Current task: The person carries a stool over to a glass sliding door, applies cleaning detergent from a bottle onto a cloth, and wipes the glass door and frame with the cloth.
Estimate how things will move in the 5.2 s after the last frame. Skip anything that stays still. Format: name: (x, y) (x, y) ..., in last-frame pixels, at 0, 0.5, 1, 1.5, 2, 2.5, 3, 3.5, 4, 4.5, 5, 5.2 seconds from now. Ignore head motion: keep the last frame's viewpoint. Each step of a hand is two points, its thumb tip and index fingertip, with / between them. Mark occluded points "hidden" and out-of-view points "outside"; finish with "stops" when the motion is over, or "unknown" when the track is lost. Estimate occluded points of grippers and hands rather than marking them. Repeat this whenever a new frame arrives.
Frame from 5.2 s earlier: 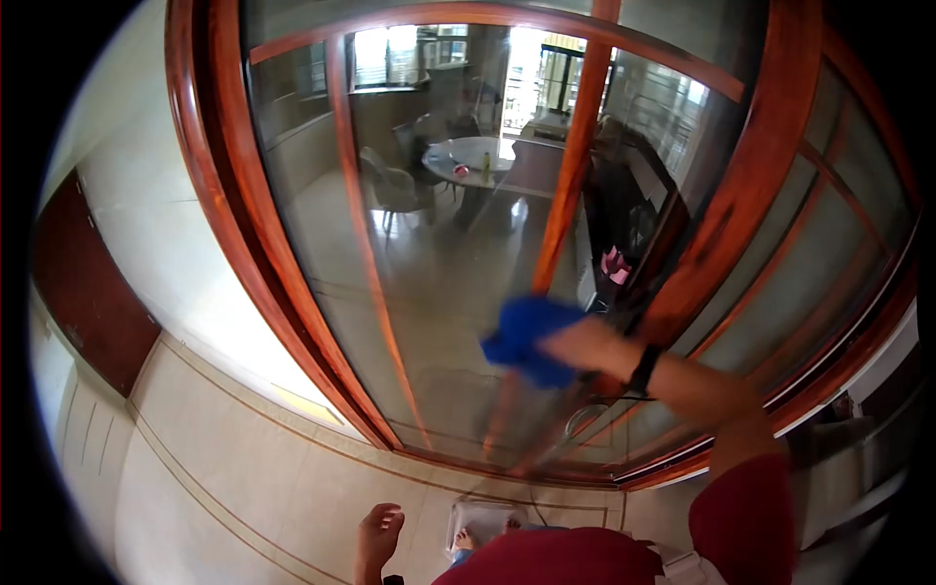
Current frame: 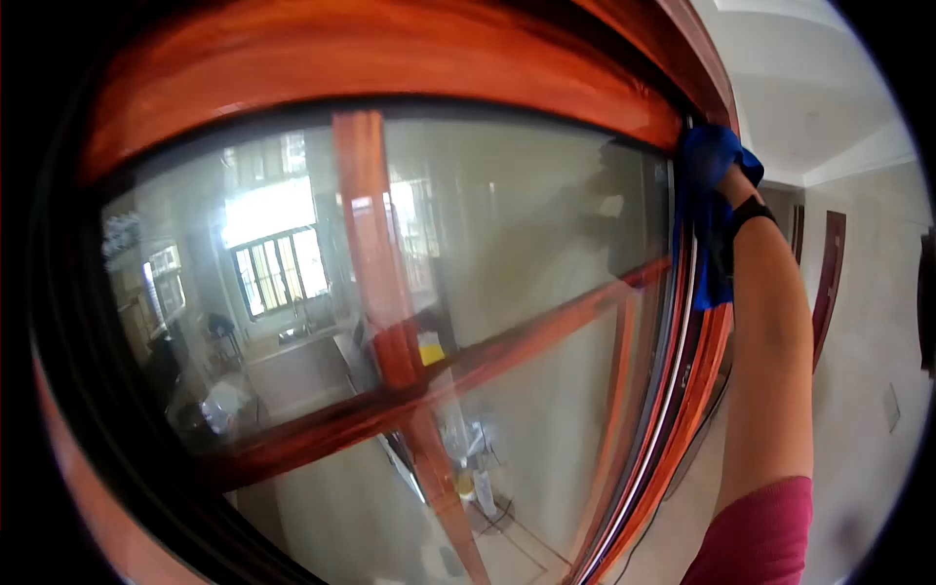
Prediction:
blue cloth: hidden hidden hidden hidden hidden hidden hidden hidden hidden hidden outside (223, 516)

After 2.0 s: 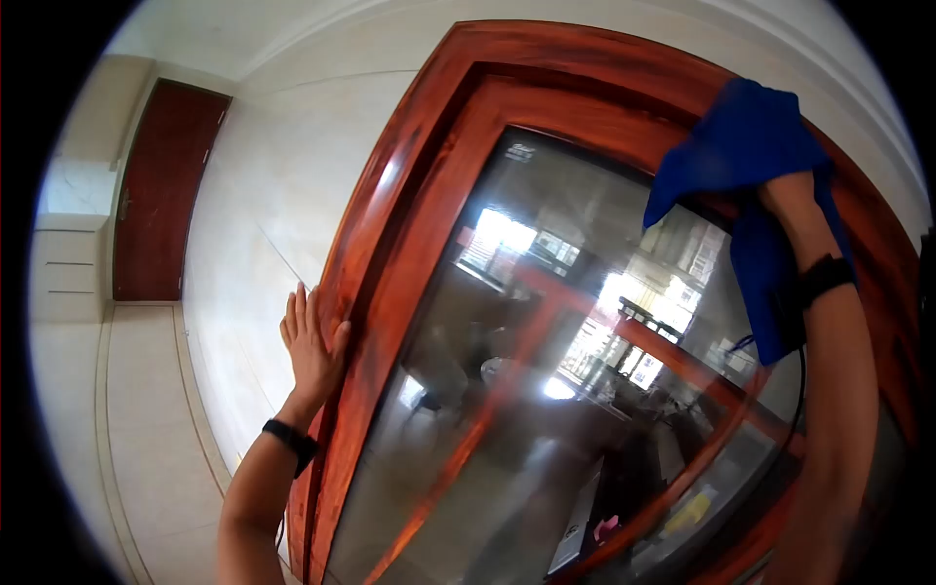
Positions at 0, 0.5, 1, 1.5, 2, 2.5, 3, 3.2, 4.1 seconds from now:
blue cloth: (746, 161) (555, 83) (484, 95) (392, 227) (347, 527) (592, 479) (782, 515) (790, 485) outside
left hand: (345, 333)/(316, 297) (351, 333)/(318, 287) (350, 334)/(318, 286) (338, 352)/(299, 306) (165, 577)/(151, 563) outside outside outside outside
right hand: (761, 136)/(761, 112) (532, 49)/(540, 38) (476, 60)/(471, 39) (369, 208)/(368, 185) (347, 519)/(347, 514) (590, 498)/(592, 486) (799, 465)/(807, 458) (833, 444)/(841, 437) outside

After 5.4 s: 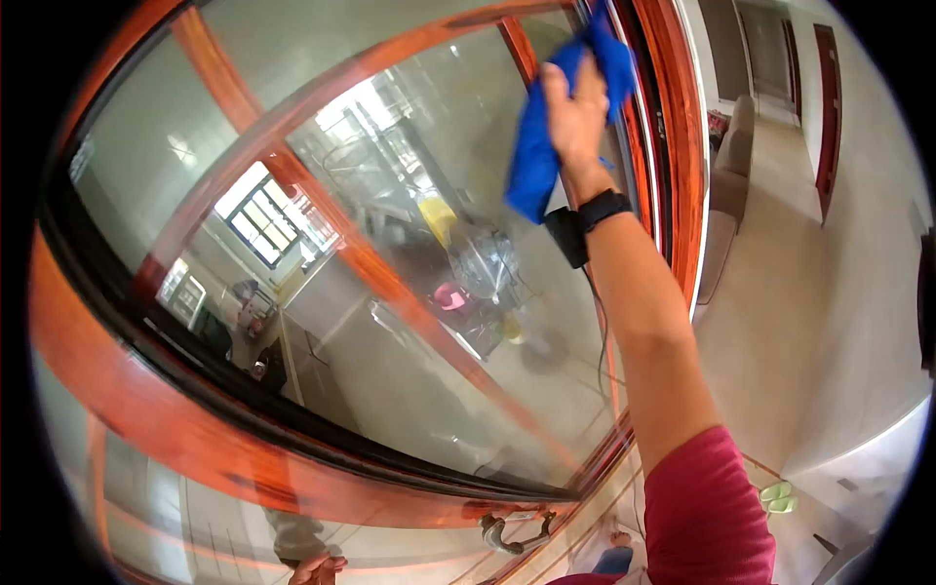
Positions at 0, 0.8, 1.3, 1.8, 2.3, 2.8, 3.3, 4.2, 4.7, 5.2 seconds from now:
blue cloth: (563, 110) (564, 325) (552, 368) (541, 405) (530, 438) (614, 405) (656, 427) (640, 490) (608, 518) (557, 555)
right hand: (543, 82)/(574, 76) (528, 335)/(562, 317) unknown

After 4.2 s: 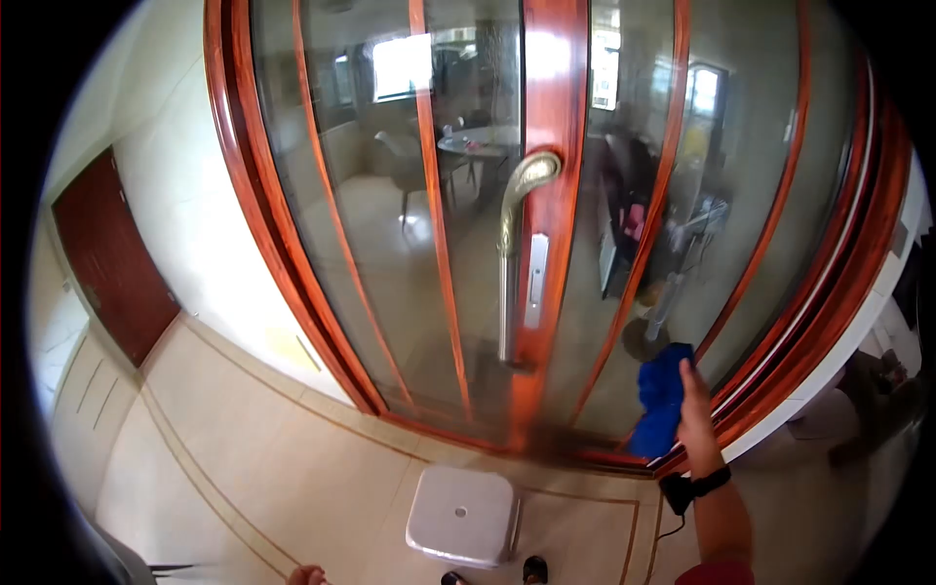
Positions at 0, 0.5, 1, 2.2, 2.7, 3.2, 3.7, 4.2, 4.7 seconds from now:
blue cloth: (661, 398) (637, 317) (584, 192) (471, 173) (451, 158) (431, 144) (348, 324) (291, 240) (361, 376)

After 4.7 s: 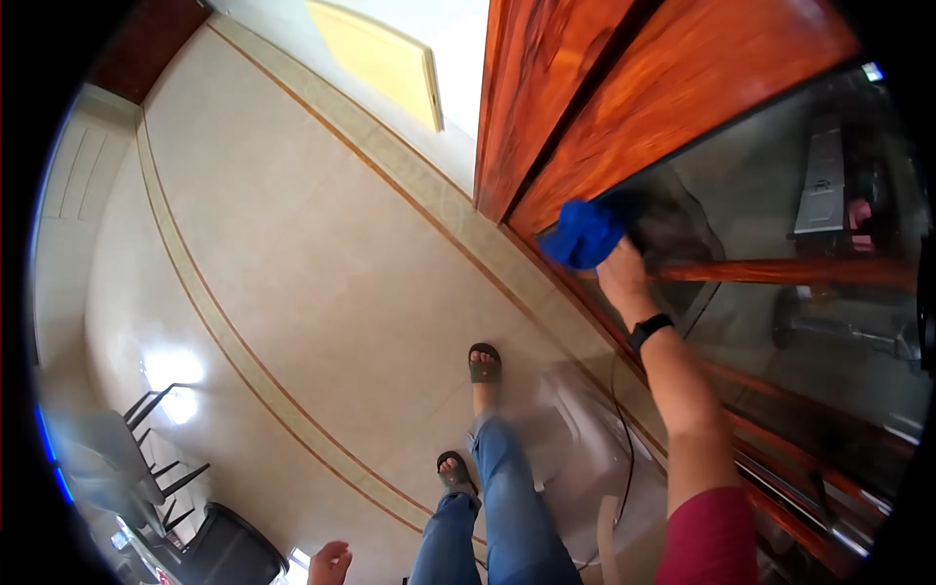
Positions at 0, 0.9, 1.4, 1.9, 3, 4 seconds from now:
blue cloth: (585, 234) (798, 441) (662, 365) (591, 305) (300, 572) hidden
left hand: (347, 554)/(344, 545) (354, 522)/(355, 518) (343, 494)/(343, 494) (343, 482)/(346, 484) outside/(266, 579) unknown
right hand: (598, 240)/(601, 230) (781, 414)/(796, 416) (649, 363)/(660, 367) (594, 293)/(591, 287) (181, 511)/(177, 450) unknown

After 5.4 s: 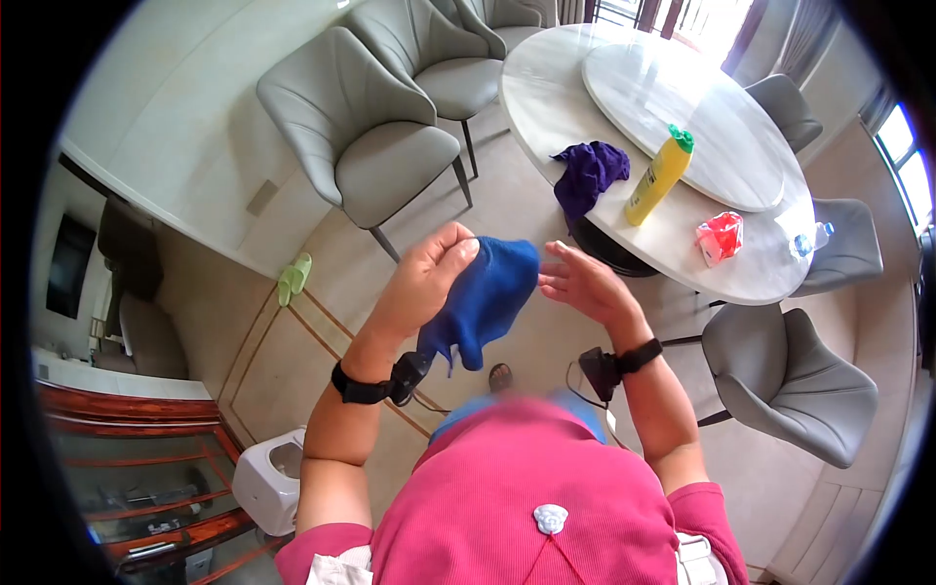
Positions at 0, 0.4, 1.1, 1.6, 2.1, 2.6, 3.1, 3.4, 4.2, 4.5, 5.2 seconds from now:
blue cloth: (483, 297) (449, 283) (473, 279) (452, 252) (467, 254) (458, 202) (520, 258) (532, 260) (493, 282) (473, 295) (472, 297)
yellow detergent bottle with green cap: (658, 177) (658, 177) (658, 177) (658, 177) (658, 177) (658, 177) (658, 177) (658, 177) (634, 162) (585, 204) (555, 191)
left hand: (475, 244)/(475, 260) (462, 244)/(441, 241) (398, 255)/(394, 247) (366, 286)/(364, 316) (441, 249)/(466, 259) (402, 166)/(395, 164) (546, 240)/(548, 222) (552, 262)/(547, 238) (491, 268)/(491, 244) (519, 282)/(496, 261) (495, 276)/(485, 280)
right hand: (563, 247)/(544, 249) (495, 283)/(495, 298) (544, 234)/(535, 227) (508, 171)/(512, 184) (478, 301)/(459, 272) (593, 257)/(579, 244) (619, 238)/(603, 236) (584, 224)/(576, 229) (621, 175)/(635, 154) (588, 201)/(557, 186) (530, 211)/(512, 208)

